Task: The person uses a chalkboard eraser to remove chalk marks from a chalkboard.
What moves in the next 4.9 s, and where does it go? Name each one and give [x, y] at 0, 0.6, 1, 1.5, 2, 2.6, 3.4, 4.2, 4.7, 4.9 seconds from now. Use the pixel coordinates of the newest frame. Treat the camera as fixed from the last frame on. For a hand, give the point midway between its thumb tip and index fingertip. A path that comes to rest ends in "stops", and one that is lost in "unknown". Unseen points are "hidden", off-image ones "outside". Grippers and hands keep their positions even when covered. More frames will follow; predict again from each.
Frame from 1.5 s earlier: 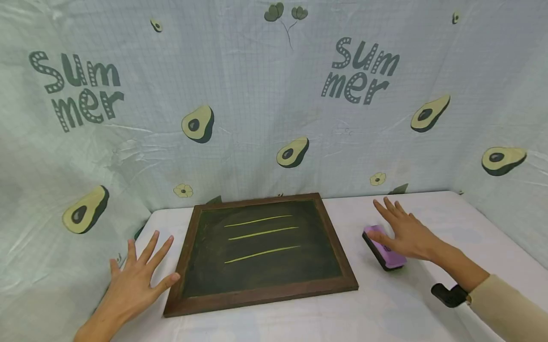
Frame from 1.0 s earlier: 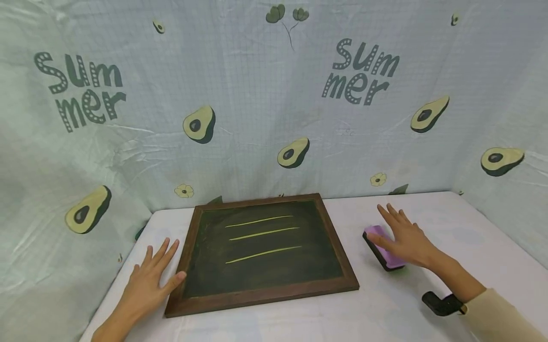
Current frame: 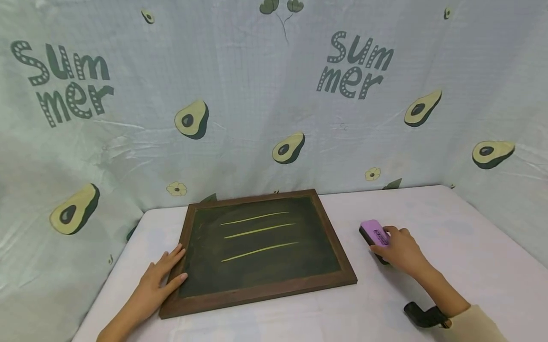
purple chalkboard eraser: [379, 240] [340, 213] [312, 206] [298, 204] [287, 204] [268, 207] [235, 212] [232, 213] [276, 207] [291, 204]
right hand: [375, 238] [339, 213] [310, 208] [296, 203] [285, 205] [265, 208] [233, 213] [231, 214] [273, 207] [287, 205]

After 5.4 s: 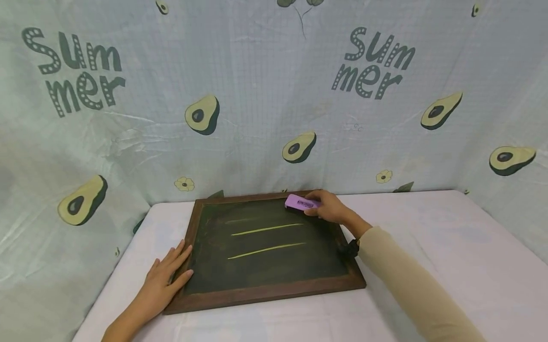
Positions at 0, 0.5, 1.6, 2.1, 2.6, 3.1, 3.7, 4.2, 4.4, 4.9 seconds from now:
purple chalkboard eraser: [303, 205] [284, 206] [227, 216] [267, 205] [304, 214] [298, 216] [257, 221] [232, 226] [235, 227] [281, 219]
right hand: [301, 205] [281, 207] [226, 215] [265, 207] [302, 214] [294, 216] [254, 221] [231, 226] [234, 227] [278, 220]

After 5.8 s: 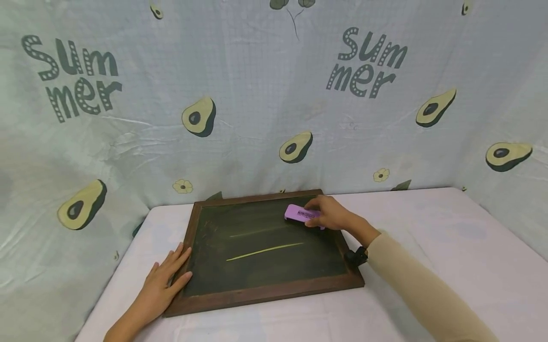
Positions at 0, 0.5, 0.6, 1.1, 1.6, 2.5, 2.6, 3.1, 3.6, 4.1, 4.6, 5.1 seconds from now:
purple chalkboard eraser: [304, 216] [275, 219] [268, 221] [238, 227] [232, 232] [301, 225] [305, 226] [309, 233] [295, 235] [266, 241] [232, 248] [223, 253]
right hand: [300, 217] [272, 220] [264, 221] [236, 228] [230, 232] [297, 226] [302, 227] [305, 232] [290, 236] [261, 242] [229, 249] [221, 253]

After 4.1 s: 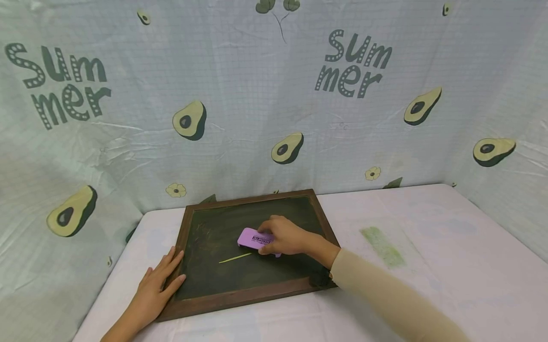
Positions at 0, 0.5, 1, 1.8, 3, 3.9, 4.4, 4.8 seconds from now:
purple chalkboard eraser: [259, 242] [225, 250] [216, 255] [287, 238] [284, 238] [214, 255] [215, 260] [235, 249]
right hand: [254, 243] [222, 251] [214, 255] [282, 238] [279, 239] [211, 255] [212, 260] [232, 249]

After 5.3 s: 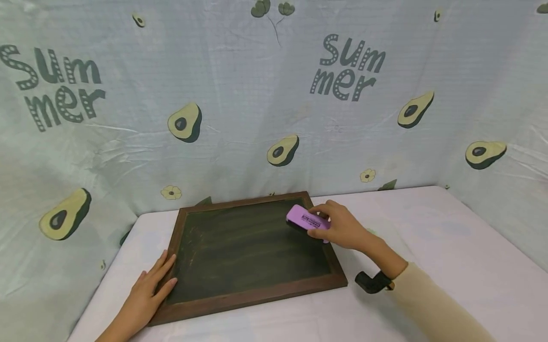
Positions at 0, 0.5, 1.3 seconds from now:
purple chalkboard eraser: [308, 222] [369, 226] [377, 242]
right hand: [305, 224] [364, 223] [373, 239]

